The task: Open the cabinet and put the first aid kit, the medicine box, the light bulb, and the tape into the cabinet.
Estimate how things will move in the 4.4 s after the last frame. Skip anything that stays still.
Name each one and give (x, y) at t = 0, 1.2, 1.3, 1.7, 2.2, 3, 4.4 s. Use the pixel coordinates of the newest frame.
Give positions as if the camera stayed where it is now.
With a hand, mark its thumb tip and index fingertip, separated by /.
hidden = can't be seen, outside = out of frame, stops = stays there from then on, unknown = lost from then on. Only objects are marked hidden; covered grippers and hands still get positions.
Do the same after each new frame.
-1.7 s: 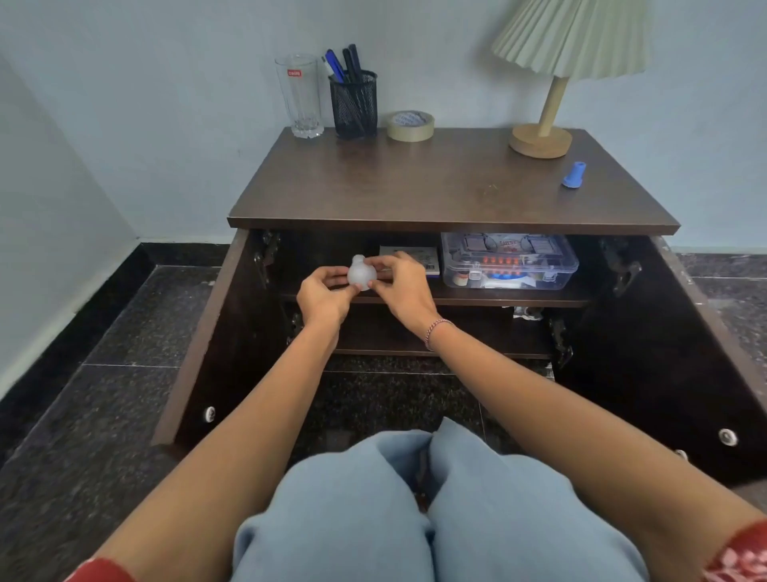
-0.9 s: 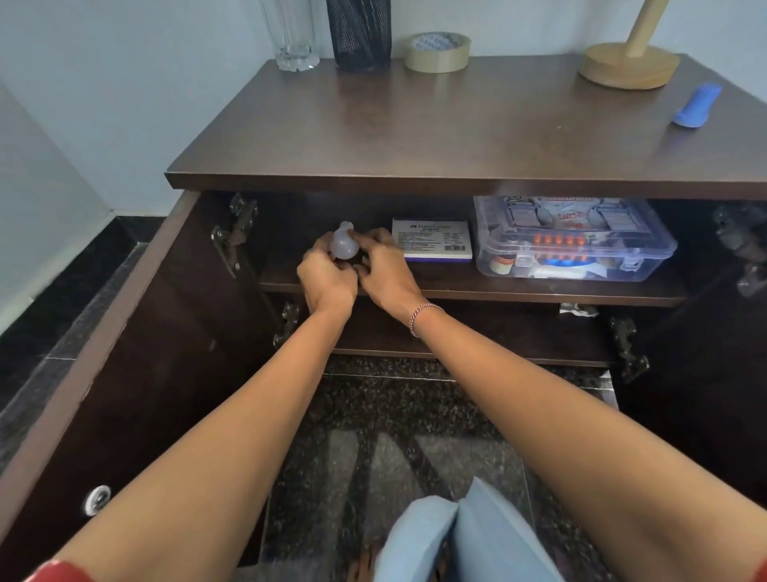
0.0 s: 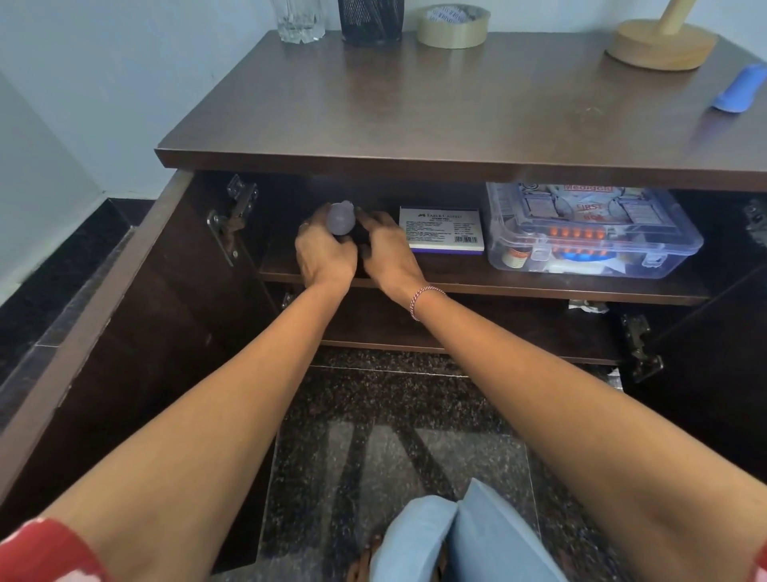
small blue plastic cap: (741, 89) (741, 89) (741, 89) (741, 89) (741, 89) (741, 89) (712, 62)
left hand: (342, 232)/(326, 202) (359, 240)/(361, 223) (375, 229)/(382, 216) (489, 90)/(508, 97) (672, 19)/(691, 6) (742, 72)/(707, 56) (695, 73)/(698, 47)
right hand: (365, 247)/(355, 206) (404, 260)/(391, 208) (421, 251)/(403, 205) (531, 133)/(494, 119) outside outside (714, 71)/(716, 46)

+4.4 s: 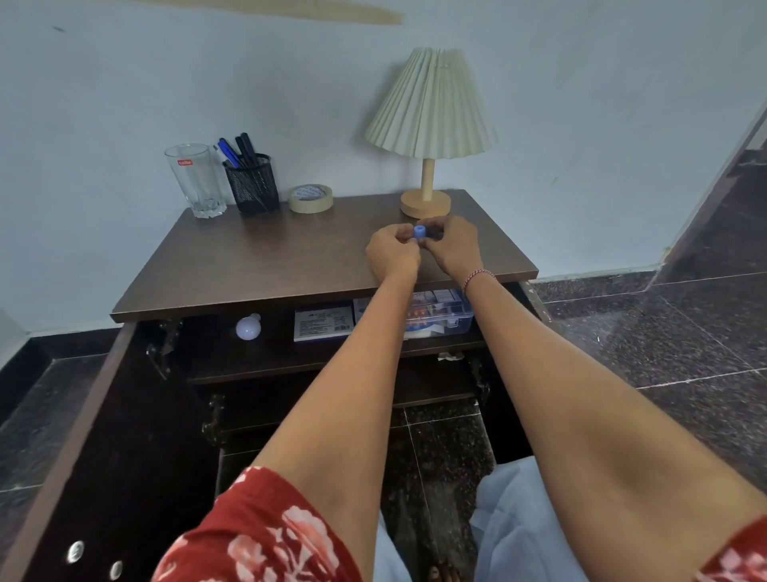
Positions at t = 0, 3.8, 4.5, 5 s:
small blue plastic cap: (419, 232) (272, 335) stops
left hand: (411, 239)/(411, 226) (264, 322)/(270, 329) (264, 332)/(282, 351) (260, 287)/(277, 292)
right hand: (417, 238)/(421, 224) (277, 311)/(278, 311) (286, 336)/(273, 338) (293, 277)/(270, 277)

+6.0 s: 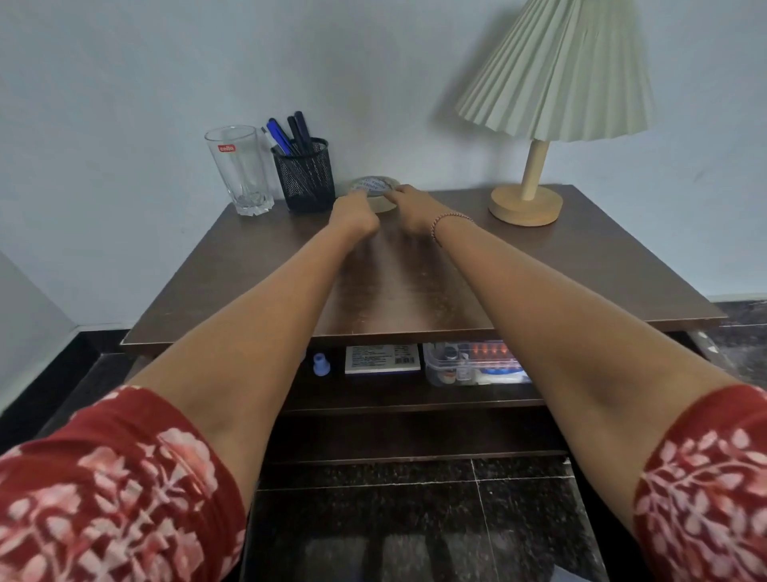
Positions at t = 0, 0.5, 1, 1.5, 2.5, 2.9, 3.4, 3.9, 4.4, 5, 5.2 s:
roll of beige tape: (374, 192) (378, 202) (379, 213) (324, 243) (233, 408) (245, 443) (246, 411) (241, 402) (239, 388) (246, 370) (244, 372)
left hand: (363, 217)/(360, 194) (357, 213)/(360, 196) (382, 228)/(362, 213) (336, 256)/(284, 232) (259, 435)/(241, 421) (273, 462)/(257, 452) (261, 424)/(253, 419) (267, 439)/(237, 396) (272, 436)/(246, 388) (265, 427)/(252, 369) (261, 427)/(253, 366)
right hand: (403, 212)/(385, 184) (408, 200)/(394, 193) (413, 208)/(410, 193) (362, 237)/(366, 213) (280, 423)/(279, 385) (291, 444)/(284, 422) (298, 424)/(283, 401) (288, 423)/(271, 386) (273, 420)/(261, 381) (280, 397)/(262, 364) (283, 396)/(261, 362)

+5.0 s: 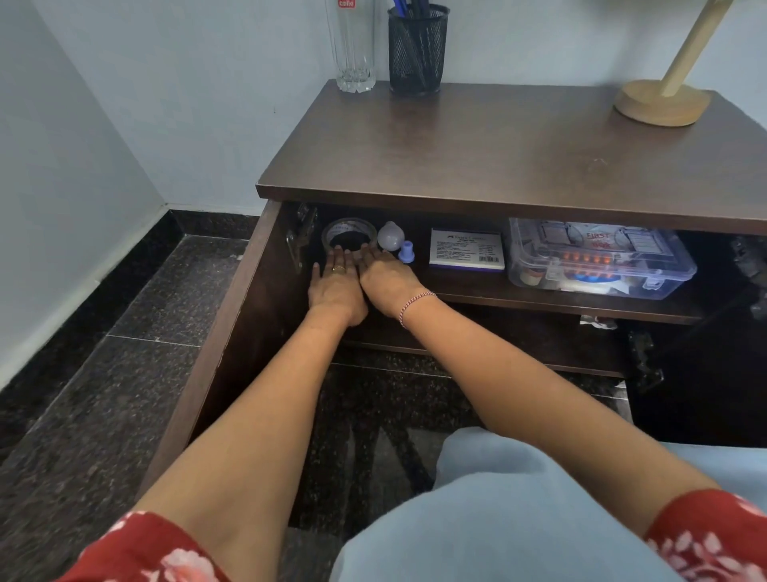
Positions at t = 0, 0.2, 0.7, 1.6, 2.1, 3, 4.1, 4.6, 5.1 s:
roll of beige tape: (350, 238) (350, 237) (356, 249) (377, 294) (377, 294) (377, 294) (377, 294) hidden hidden
brown wooden cabinet door: (246, 348) (246, 348) (246, 348) (246, 348) (292, 445) (355, 407) (382, 371) (394, 343) (401, 316)
brown wooden cabinet door: (719, 378) (719, 378) (719, 378) (719, 378) outside (710, 372) (654, 362) (647, 345) (631, 325)
left hand: (354, 299)/(344, 246) (352, 297)/(346, 243) (362, 272)/(359, 210) (274, 332)/(257, 257) (297, 333)/(269, 261) (364, 297)/(331, 259) (461, 305)/(434, 330) (468, 326)/(476, 341) (479, 306)/(493, 312)
right hand: (369, 274)/(355, 242) (374, 272)/(355, 239) (397, 261)/(366, 220) (745, 355)/outside outside outside (670, 351)/(652, 366) (595, 348)/(570, 368) (560, 311)/(547, 329)

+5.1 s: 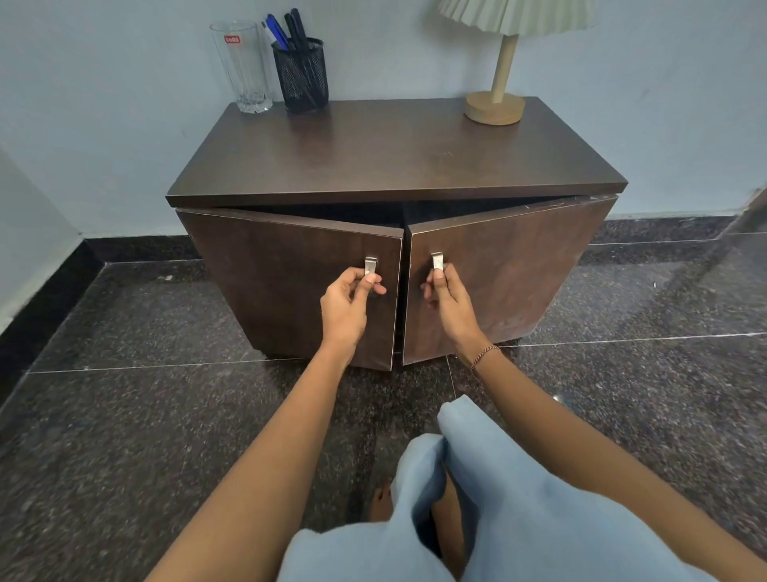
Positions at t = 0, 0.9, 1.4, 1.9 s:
left hand: (371, 274)/(380, 276) (375, 255)/(382, 257) (377, 247)/(384, 250) (378, 243)/(385, 246)
right hand: (435, 270)/(425, 284) (428, 254)/(417, 264) (425, 246)/(416, 255) (423, 244)/(414, 249)

